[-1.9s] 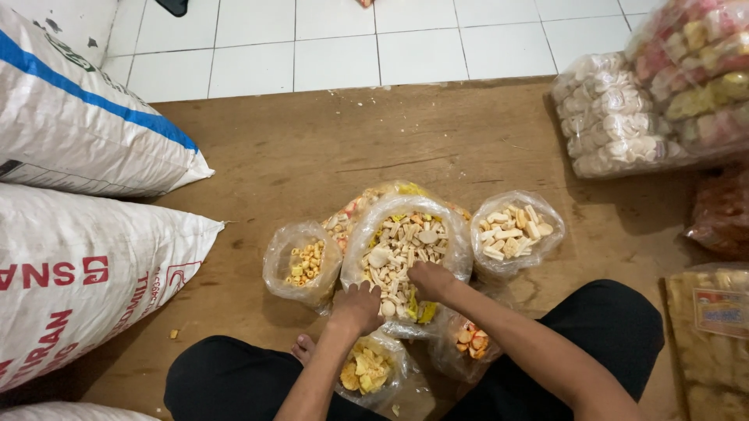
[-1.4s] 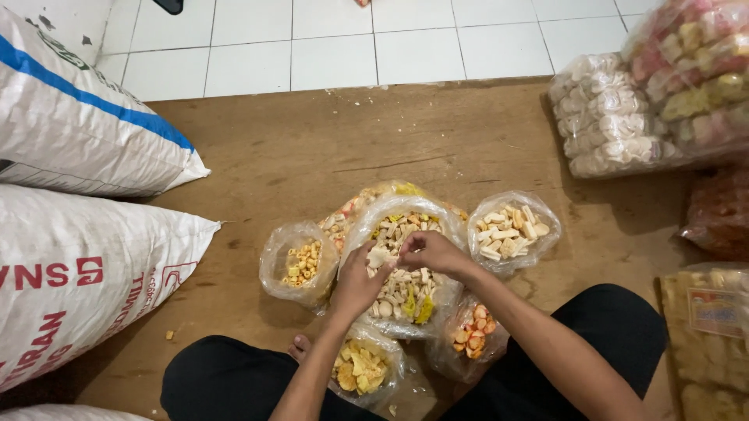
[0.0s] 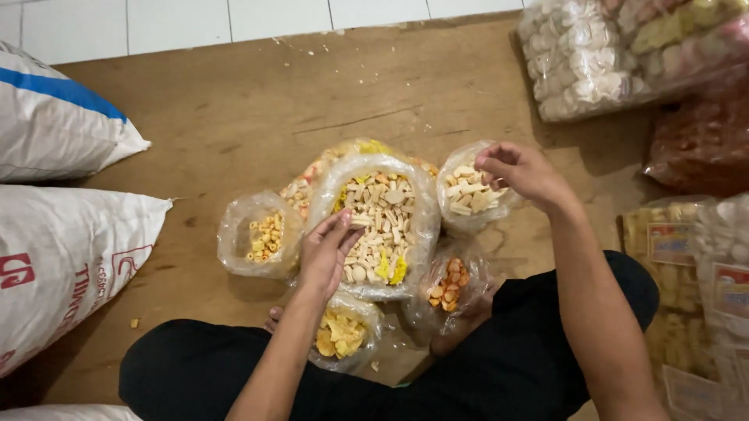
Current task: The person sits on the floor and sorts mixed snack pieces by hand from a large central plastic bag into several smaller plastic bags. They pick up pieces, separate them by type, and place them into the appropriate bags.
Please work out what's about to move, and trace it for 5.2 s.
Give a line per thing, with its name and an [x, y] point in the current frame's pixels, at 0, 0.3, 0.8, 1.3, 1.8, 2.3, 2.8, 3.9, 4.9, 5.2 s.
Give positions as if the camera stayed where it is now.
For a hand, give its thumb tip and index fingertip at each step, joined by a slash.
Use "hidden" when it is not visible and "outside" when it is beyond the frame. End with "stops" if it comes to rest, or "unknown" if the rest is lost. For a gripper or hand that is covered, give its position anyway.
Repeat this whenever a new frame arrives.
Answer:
clear plastic bag of pale stick snacks: [474, 188] [474, 188] [474, 188] [474, 188] [474, 188] [474, 188] [486, 180] [497, 179] [489, 181] [484, 183]
handful of pale stick snacks: [359, 221] [361, 220] [375, 226] hidden hidden hidden hidden hidden hidden hidden
left hand: [346, 218]/[348, 211] [345, 215]/[351, 211] [360, 221]/[366, 220] [353, 220]/[355, 215] [369, 229]/[364, 217] [377, 241]/[373, 228] [446, 190]/[430, 185] [446, 164]/[441, 159] [465, 203]/[449, 143] [453, 200]/[443, 146]
right hand: [480, 162]/[479, 159] [476, 167]/[478, 155] [372, 235]/[361, 216] [408, 217]/[400, 206] [470, 186]/[463, 171] [403, 240]/[393, 224] [492, 185]/[489, 170] [522, 199]/[529, 187] [497, 212]/[507, 168] [501, 215]/[508, 176]

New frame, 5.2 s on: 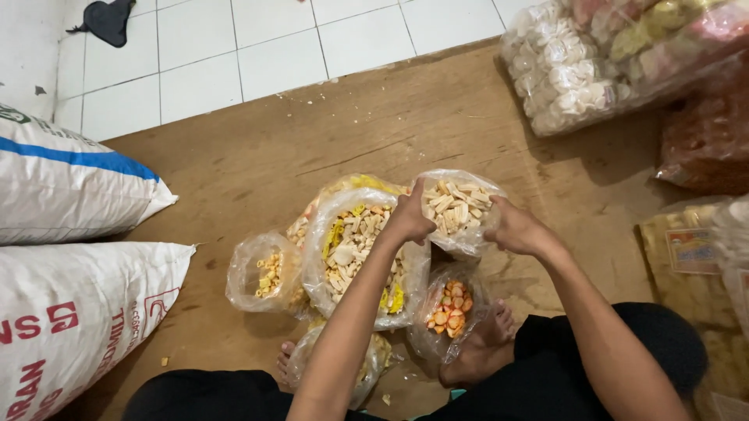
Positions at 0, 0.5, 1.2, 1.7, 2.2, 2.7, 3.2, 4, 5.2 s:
left hand: [433, 229]/[422, 178] [394, 228]/[389, 192] [333, 302]/[332, 273] [308, 294]/[314, 270] [310, 296]/[314, 271] [324, 306]/[333, 290] [299, 289]/[309, 271] [264, 282]/[266, 253] [310, 275]/[313, 247]
right hand: [479, 240]/[487, 201] [455, 199]/[465, 158] [360, 226]/[379, 209] [365, 231]/[383, 216] [372, 224]/[373, 217] [365, 219]/[374, 221] [368, 229]/[374, 230] [332, 262]/[321, 257] [329, 262]/[325, 240]

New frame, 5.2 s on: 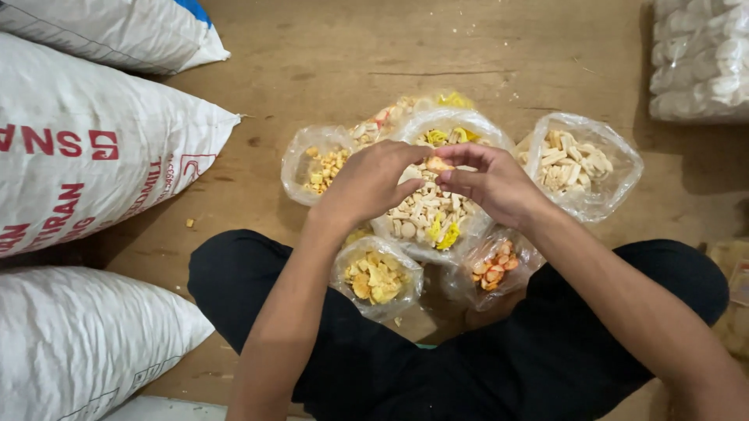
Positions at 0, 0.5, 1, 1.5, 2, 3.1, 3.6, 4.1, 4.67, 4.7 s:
round orange and white cracker: [438, 165] [414, 201] [416, 195] hidden hidden hidden hidden hidden hidden hidden
left hand: [418, 186]/[429, 156] [411, 211]/[410, 198] [415, 211]/[421, 183] [433, 196]/[444, 161] [419, 194]/[426, 169] [392, 176]/[397, 153] [383, 188]/[389, 176] [426, 250]/[424, 249] [427, 257]/[420, 256] [428, 258]/[420, 256]
right hand: [441, 177]/[438, 152] [425, 211]/[419, 178] [432, 201]/[423, 182] [500, 248]/[496, 233] [495, 245]/[488, 227] [422, 160]/[415, 148] [432, 171]/[429, 169] [399, 170]/[395, 168] [391, 179]/[393, 175] [391, 179]/[394, 175]

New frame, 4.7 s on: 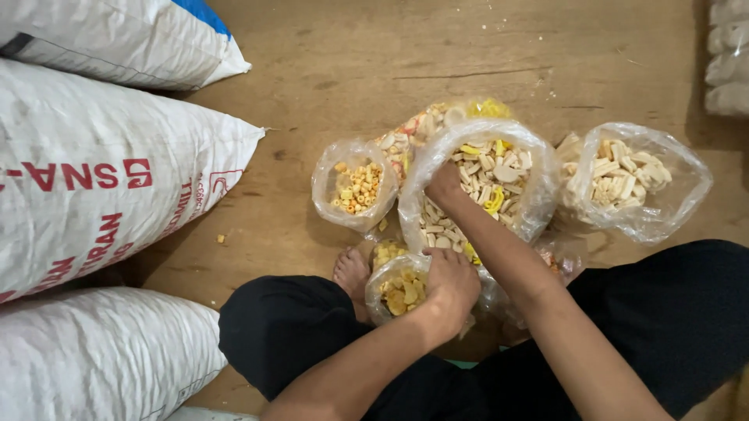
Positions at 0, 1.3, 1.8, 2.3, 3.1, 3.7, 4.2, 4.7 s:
left hand: [473, 280]/[462, 275] [447, 219]/[447, 214] [461, 218]/[464, 199] [456, 231]/[456, 223] [402, 225]/[414, 192] [432, 237]/[442, 223] [441, 237]/[448, 224] [444, 244]/[447, 214]
right hand: [421, 186]/[423, 181] [499, 203]/[496, 186] [490, 202]/[492, 184] [470, 228]/[457, 189] [458, 178]/[449, 169] [419, 175]/[415, 167] [418, 188]/[415, 181] [451, 192]/[446, 182]

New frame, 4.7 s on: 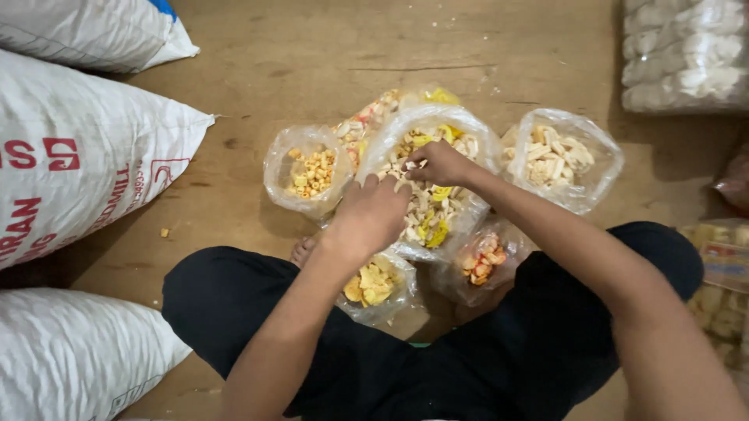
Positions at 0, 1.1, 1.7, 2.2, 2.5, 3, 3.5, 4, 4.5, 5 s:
handful of small yellow puff snacks: hidden [456, 185] [446, 198] [448, 193] [449, 189] [450, 199] [449, 197] [454, 179] [444, 178] [411, 171]
left hand: [400, 224]/[402, 196] [467, 192]/[464, 174] [438, 190]/[441, 170] [351, 171]/[356, 143] [382, 178]/[385, 148] [441, 213]/[448, 190] [415, 200]/[419, 190] [372, 187]/[376, 162] [407, 187]/[415, 169] [406, 183]/[410, 170]
right hand: [407, 179]/[403, 170] [463, 176]/[457, 167] [446, 204]/[458, 151] [450, 196]/[442, 174] [455, 187]/[443, 169] [456, 193]/[435, 166] [454, 192]/[435, 167] [458, 167]/[463, 165] [451, 183]/[442, 168] [457, 167]/[443, 162]

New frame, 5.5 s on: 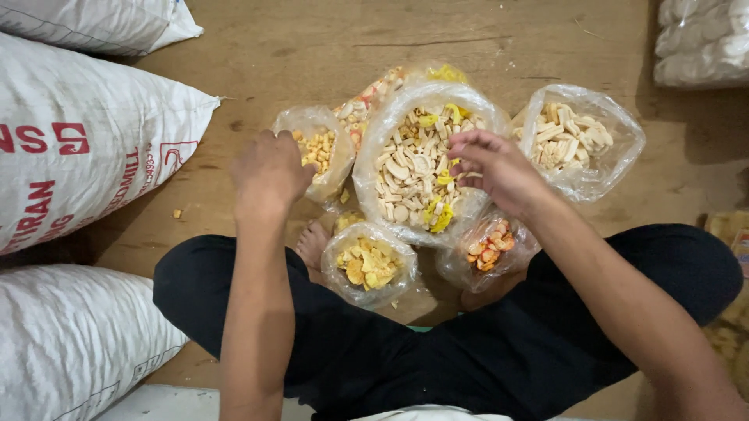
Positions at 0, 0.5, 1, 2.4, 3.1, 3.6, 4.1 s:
handful of small yellow puff snacks: hidden hidden hidden hidden [432, 186] [447, 167] [439, 162]
left hand: [314, 168]/[285, 150] [364, 199]/[351, 169] [367, 196]/[352, 159] [376, 202]/[364, 169] [426, 202]/[429, 188] [344, 171]/[340, 136] [433, 173]/[428, 164]
right hand: [456, 150]/[451, 144] [404, 160]/[399, 152] [385, 150]/[390, 148] [398, 151]/[399, 150] [436, 197]/[426, 177] [456, 158]/[441, 147] [447, 153]/[429, 151]

